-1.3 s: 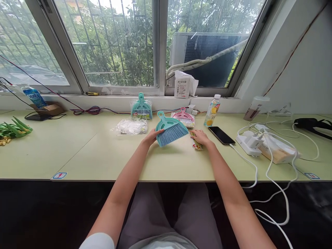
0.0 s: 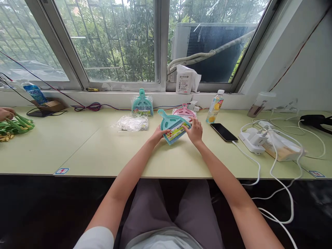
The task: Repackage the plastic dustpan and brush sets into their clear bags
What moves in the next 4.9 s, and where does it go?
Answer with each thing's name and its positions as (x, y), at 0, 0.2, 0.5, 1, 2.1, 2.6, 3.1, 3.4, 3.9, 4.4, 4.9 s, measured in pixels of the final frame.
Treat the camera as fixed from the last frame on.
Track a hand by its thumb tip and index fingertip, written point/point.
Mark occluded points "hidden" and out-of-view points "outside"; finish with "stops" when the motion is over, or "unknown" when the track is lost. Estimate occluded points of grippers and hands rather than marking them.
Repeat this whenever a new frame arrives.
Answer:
teal dustpan: (173, 127) (170, 121) (172, 122) (175, 124) (172, 129) (172, 126) (175, 122) (179, 119) stops
teal brush with blue bristles: (172, 126) (170, 120) (172, 120) (175, 122) (171, 128) (172, 125) (175, 121) (178, 117) stops
colorful label card: (177, 131) (176, 125) (177, 125) (180, 127) (178, 131) (178, 128) (179, 126) (182, 123) stops
clear plastic bag: (130, 123) (130, 123) (130, 123) (129, 123) (137, 122) (148, 115) (158, 109) (165, 109) (171, 112) (173, 114) (175, 113)
left hand: (172, 130)/(169, 125) (169, 126)/(166, 121) (163, 122)/(163, 119) (143, 126)/(145, 123) (148, 127)/(151, 127) (145, 119)/(147, 118) (160, 119)/(155, 114) (153, 116)/(151, 114) (166, 122)/(167, 120) (174, 128)/(173, 123) (174, 127)/(169, 121)
right hand: (184, 125)/(190, 119) (182, 123)/(184, 120) (178, 127)/(179, 127) (181, 127)/(182, 126) (179, 131)/(179, 130) (180, 129)/(180, 128) (180, 127)/(181, 126) (184, 124)/(185, 124) stops

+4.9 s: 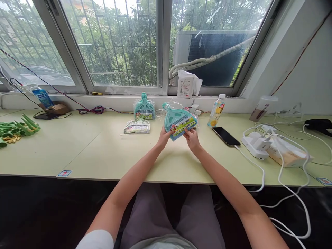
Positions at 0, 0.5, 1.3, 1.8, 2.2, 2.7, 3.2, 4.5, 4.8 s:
teal dustpan: (179, 121) (182, 119) (184, 121) (184, 121) (183, 119) (180, 121) (179, 122) (169, 127) (183, 118)
teal brush with blue bristles: (178, 120) (182, 118) (184, 120) (184, 119) (183, 118) (179, 120) (179, 120) (169, 126) (183, 117)
colorful label card: (183, 126) (185, 126) (186, 129) (186, 128) (186, 125) (183, 127) (183, 127) (174, 132) (185, 124)
clear plastic bag: (176, 116) (179, 116) (182, 119) (182, 119) (183, 118) (180, 120) (180, 122) (170, 128) (183, 121)
left hand: (175, 130)/(171, 124) (176, 131)/(173, 124) (178, 135)/(174, 123) (178, 135)/(174, 123) (181, 134)/(177, 126) (177, 130)/(174, 124) (173, 126)/(177, 123) unknown
right hand: (184, 128)/(185, 127) (191, 124)/(191, 123) (196, 121)/(192, 122) (195, 121)/(191, 122) (188, 127)/(190, 124) (185, 128)/(188, 124) (185, 128)/(188, 124) (178, 132)/(178, 129) (188, 127)/(190, 123)

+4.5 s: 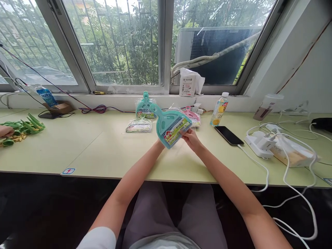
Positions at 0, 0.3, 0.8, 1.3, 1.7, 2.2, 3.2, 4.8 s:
teal dustpan: (171, 126) (185, 117) (183, 119) (183, 119) (179, 119) (172, 124) (182, 121) (188, 113)
teal brush with blue bristles: (171, 124) (185, 116) (183, 118) (183, 118) (179, 118) (172, 123) (182, 121) (188, 112)
colorful label card: (176, 131) (187, 123) (185, 125) (186, 124) (182, 125) (173, 129) (182, 128) (186, 118)
clear plastic bag: (172, 127) (185, 120) (184, 121) (184, 121) (180, 121) (172, 127) (182, 123) (187, 114)
right hand: (180, 131)/(181, 128) (190, 125)/(193, 122) (188, 126)/(191, 124) (188, 127)/(191, 124) (186, 127)/(187, 126) (187, 129)/(185, 127) (191, 129)/(192, 127) (194, 119)/(198, 115)

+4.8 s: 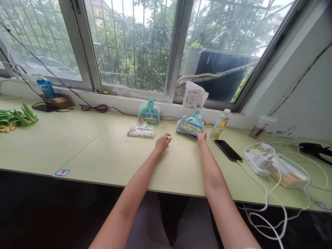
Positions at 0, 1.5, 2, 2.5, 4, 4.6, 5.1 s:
light green dustpan: (142, 129) (152, 135) (159, 134) (168, 132) (175, 138) (177, 138) (184, 132)
green brush with gray bristles: (142, 129) (152, 135) (159, 133) (168, 131) (176, 138) (178, 138) (185, 132)
colorful label card: (141, 133) (154, 139) (162, 137) (172, 135) (187, 140) (190, 140) (195, 135)
clear plastic bag: (142, 131) (153, 137) (160, 135) (169, 133) (174, 138) (171, 140) (172, 125)
left hand: (171, 138)/(171, 137) (146, 135)/(141, 130) unknown
right hand: (196, 130)/(200, 127) (196, 133)/(205, 129) (176, 141)/(175, 135) (177, 139)/(173, 140) (183, 140)/(184, 131) (186, 139)/(185, 135) (192, 133)/(193, 130)

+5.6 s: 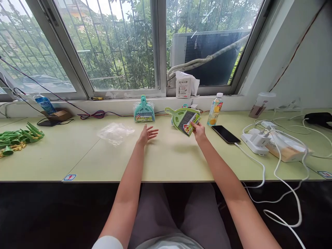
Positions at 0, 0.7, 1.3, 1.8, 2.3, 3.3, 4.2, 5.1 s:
light green dustpan: (184, 120) (168, 126) (174, 136) (160, 131) (157, 139) (177, 139) (189, 146) (180, 137)
green brush with gray bristles: (185, 120) (169, 127) (173, 135) (193, 132) (191, 144) (192, 139) (190, 145) (180, 137)
colorful label card: (191, 124) (208, 121) (236, 137) stops
left hand: (147, 123)/(152, 127) (161, 128)/(163, 130) (169, 128)/(172, 131) (149, 128)/(151, 133) (145, 130)/(145, 132) (166, 137)/(166, 139) (172, 140)/(176, 139) (176, 131)/(174, 126)
right hand: (190, 121)/(193, 121) (207, 118)/(198, 123) (172, 128)/(175, 129) (190, 121)/(191, 127) (187, 133)/(191, 135) (185, 134)/(186, 133) (181, 142)/(183, 141) (177, 129)/(179, 129)

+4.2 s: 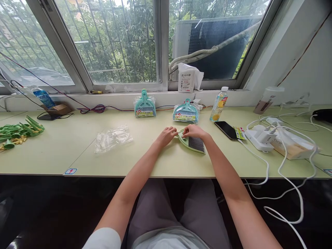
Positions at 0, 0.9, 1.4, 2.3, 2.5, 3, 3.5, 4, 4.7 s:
light green dustpan: (191, 142) (182, 133) (169, 124) (165, 124) (165, 125) (165, 125) (168, 123) (168, 122) (170, 121)
green brush with gray bristles: (192, 141) (181, 133) (169, 125) (165, 125) (165, 125) (165, 125) (168, 124) (168, 122) (170, 121)
colorful label card: (240, 133) (240, 133) (234, 129) (226, 125) (226, 126) (228, 130) (168, 126) (171, 125) (174, 124)
left hand: (174, 135)/(178, 135) (177, 126)/(176, 121) (163, 124)/(162, 122) (159, 124)/(158, 123) (159, 123)/(158, 123) (159, 123)/(158, 123) (162, 119)/(165, 119) (166, 125)/(164, 120) (166, 126)/(164, 118)
right hand: (183, 138)/(185, 136) (178, 124)/(181, 124) (231, 127)/(239, 123) (230, 130)/(229, 128) (225, 128)/(227, 127) (217, 127)/(214, 125) (171, 128)/(166, 129) (175, 128)/(169, 130) (174, 126)/(176, 123)

